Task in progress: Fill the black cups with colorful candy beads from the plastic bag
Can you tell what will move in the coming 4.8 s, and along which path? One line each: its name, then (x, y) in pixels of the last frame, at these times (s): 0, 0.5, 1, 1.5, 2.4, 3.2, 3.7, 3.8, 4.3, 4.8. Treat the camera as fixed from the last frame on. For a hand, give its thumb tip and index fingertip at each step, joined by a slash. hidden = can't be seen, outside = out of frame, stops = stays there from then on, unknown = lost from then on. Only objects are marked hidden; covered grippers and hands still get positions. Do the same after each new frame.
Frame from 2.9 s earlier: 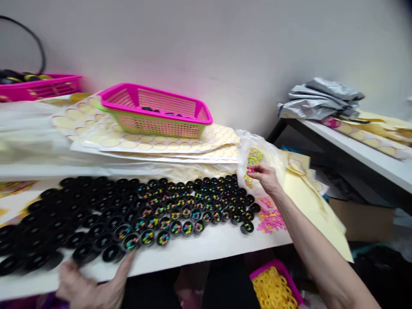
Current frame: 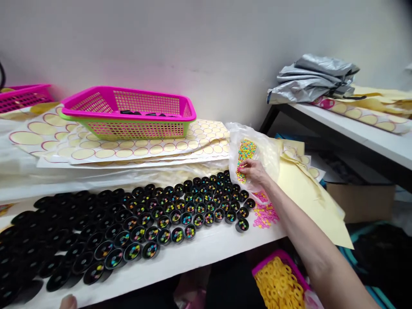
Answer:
small pink scoop: (242, 167) (200, 187) (129, 204) (124, 219) (243, 164) (203, 181) (114, 236) (113, 239) (113, 233) (101, 229)
right hand: (239, 169)/(240, 168) (200, 190)/(202, 182) (128, 210)/(128, 207) (125, 219)/(130, 224) (238, 166)/(238, 166) (202, 185)/(206, 178) (115, 238)/(116, 244) (116, 237)/(120, 244) (112, 238)/(108, 242) (97, 235)/(102, 230)

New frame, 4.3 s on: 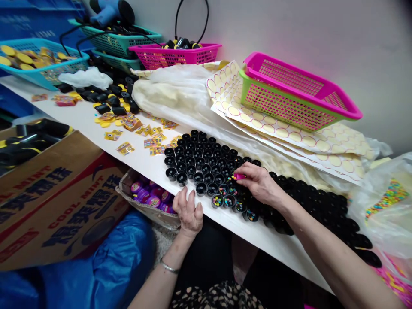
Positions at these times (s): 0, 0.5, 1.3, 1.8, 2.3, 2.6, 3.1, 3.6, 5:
small pink scoop: (239, 176) (239, 169) (348, 186) (369, 196) (387, 204) (341, 189) (223, 177) (230, 176) (379, 205)
right hand: (238, 179)/(233, 179) (239, 172)/(236, 169) (360, 184)/(357, 181) (362, 204)/(357, 200) (385, 204)/(387, 203) (338, 194)/(343, 184) (225, 177)/(223, 183) (230, 176)/(227, 180) (377, 208)/(383, 203)

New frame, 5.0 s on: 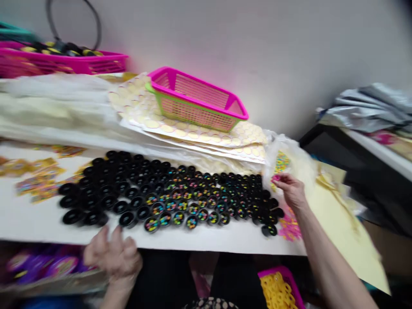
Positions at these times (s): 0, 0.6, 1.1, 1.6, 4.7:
small pink scoop: (276, 179) (167, 185) (184, 178) (275, 184) outside
right hand: (274, 181)/(277, 176) (166, 189)/(163, 191) (186, 181)/(182, 181) (277, 186)/(275, 187) outside

